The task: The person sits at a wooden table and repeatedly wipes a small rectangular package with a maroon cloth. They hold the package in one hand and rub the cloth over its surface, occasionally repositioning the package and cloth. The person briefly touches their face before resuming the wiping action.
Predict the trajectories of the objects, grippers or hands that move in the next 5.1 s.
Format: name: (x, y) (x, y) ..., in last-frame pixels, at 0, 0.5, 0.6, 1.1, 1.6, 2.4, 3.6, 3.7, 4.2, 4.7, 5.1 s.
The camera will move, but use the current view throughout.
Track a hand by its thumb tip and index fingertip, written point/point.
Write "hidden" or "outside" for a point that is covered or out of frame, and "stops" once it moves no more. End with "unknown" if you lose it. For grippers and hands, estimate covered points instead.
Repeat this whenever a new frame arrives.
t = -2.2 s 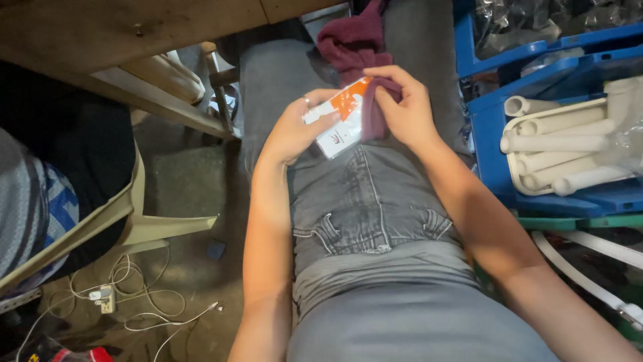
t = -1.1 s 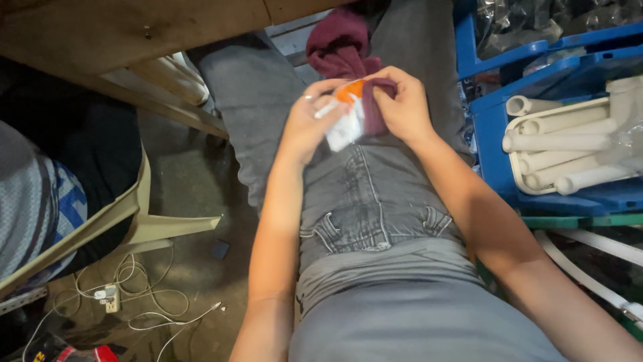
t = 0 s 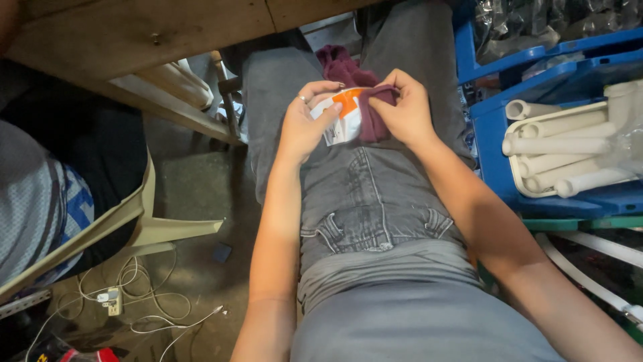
orange and white plastic packet: (341, 115) (340, 116) (340, 115) (344, 119) (342, 113) (333, 92) (347, 108) stops
maroon cloth: (362, 87) (366, 93) (368, 94) (370, 100) (369, 108) (365, 119) (371, 110) stops
left hand: (340, 108)/(336, 87) (337, 108)/(331, 88) (337, 108)/(332, 88) (344, 111)/(342, 91) (343, 108)/(340, 89) (316, 91)/(308, 82) (343, 113)/(335, 89) (346, 113)/(338, 91) (347, 107)/(346, 96) (341, 106)/(340, 97) (344, 108)/(343, 101)
right hand: (369, 100)/(376, 93) (375, 97)/(369, 89) (372, 96)/(369, 89) (374, 99)/(372, 94) (361, 120)/(362, 88) (356, 123)/(357, 97) (369, 98)/(360, 91) (368, 98)/(359, 91) (363, 102)/(359, 92) (367, 96)/(359, 95) (363, 104)/(358, 95)

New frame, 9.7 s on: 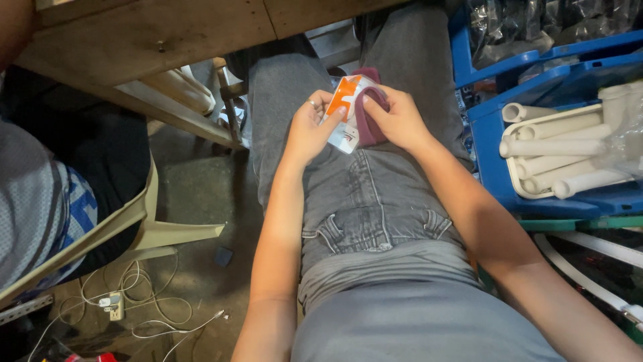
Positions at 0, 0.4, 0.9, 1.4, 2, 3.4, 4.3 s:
orange and white plastic packet: (347, 112) (347, 112) (346, 116) (347, 122) (342, 119) (350, 96) (343, 111)
left hand: (344, 110)/(342, 106) (344, 110)/(341, 106) (346, 113)/(343, 109) (352, 122)/(348, 117) (340, 115)/(335, 113) (352, 119)/(343, 87) (344, 125)/(341, 113)
right hand: (363, 102)/(356, 92) (364, 102)/(357, 92) (364, 97)/(358, 95) (362, 104)/(367, 113) (358, 114)/(355, 103) (383, 94)/(359, 87) (351, 116)/(354, 109)

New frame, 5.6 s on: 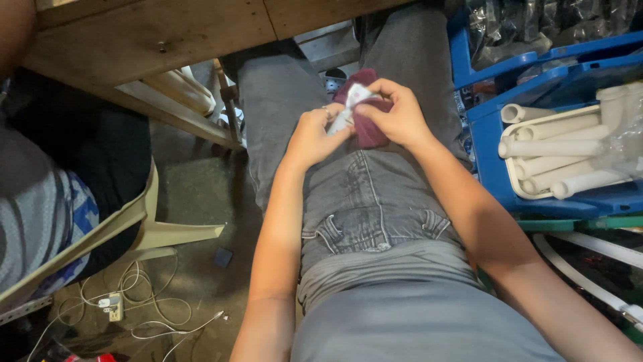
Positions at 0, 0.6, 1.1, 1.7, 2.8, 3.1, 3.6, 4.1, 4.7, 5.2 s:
orange and white plastic packet: (350, 106) (350, 111) (345, 89) (349, 97) outside outside hidden hidden hidden hidden
maroon cloth: (368, 113) (362, 108) (371, 117) (376, 116) outside outside outside outside outside outside
left hand: (353, 128)/(348, 114) (352, 132)/(350, 118) (336, 99)/(339, 94) (343, 103)/(342, 102) outside outside outside unknown
right hand: (359, 110)/(361, 98) (356, 102)/(364, 113) (362, 97)/(360, 90) (373, 88)/(366, 83) outside outside outside outside outside outside

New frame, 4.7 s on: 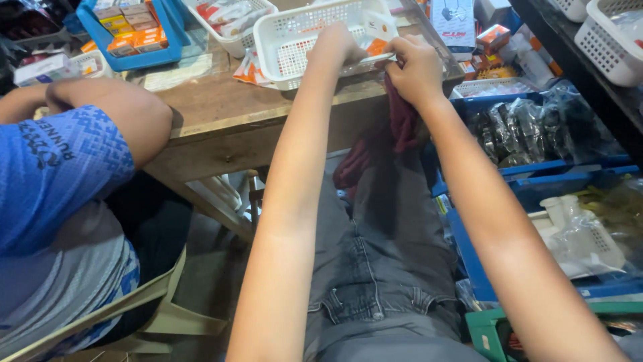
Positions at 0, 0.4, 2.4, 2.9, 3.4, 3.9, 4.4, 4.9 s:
maroon cloth: (392, 126) (392, 128) hidden (344, 201) (346, 184) (344, 181) (346, 189) (344, 191)
orange and white plastic packet: (370, 46) (368, 46) (284, 156) (306, 192) (304, 189) (305, 184) (312, 185) (311, 193)
left hand: (366, 58)/(347, 41) (370, 56)/(354, 29) (257, 141)/(257, 138) (292, 193)/(289, 185) (294, 188)/(290, 181) (297, 189)/(294, 178) (304, 188)/(290, 169) (304, 198)/(292, 180)

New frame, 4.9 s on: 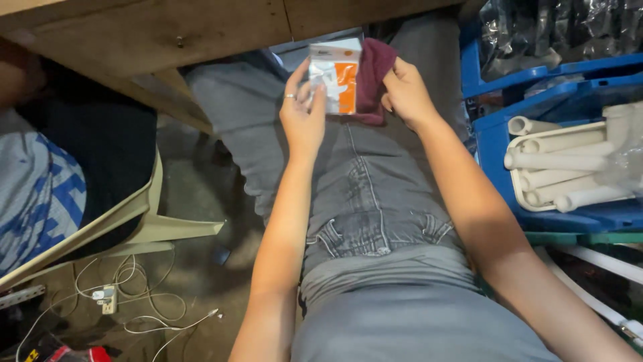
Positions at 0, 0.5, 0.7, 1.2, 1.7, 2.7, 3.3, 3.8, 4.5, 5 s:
orange and white plastic packet: (335, 78) (343, 96) (341, 89) (352, 97) (358, 92) hidden hidden hidden hidden (351, 88)
left hand: (323, 88)/(307, 62) (329, 97)/(318, 71) (328, 96)/(319, 71) (347, 96)/(339, 61) (360, 93)/(348, 60) (214, 122)/(177, 92) (169, 159)/(158, 122) (197, 142)/(212, 48) (223, 117)/(300, 33) (266, 83)/(301, 68)
right hand: (379, 64)/(367, 59) (368, 79)/(359, 59) (371, 74)/(364, 58) (373, 72)/(376, 67) (377, 69)/(378, 64) (377, 69)/(373, 52) (385, 95)/(384, 83) (397, 123)/(396, 112) (369, 60)/(367, 50) (370, 64)/(370, 57)

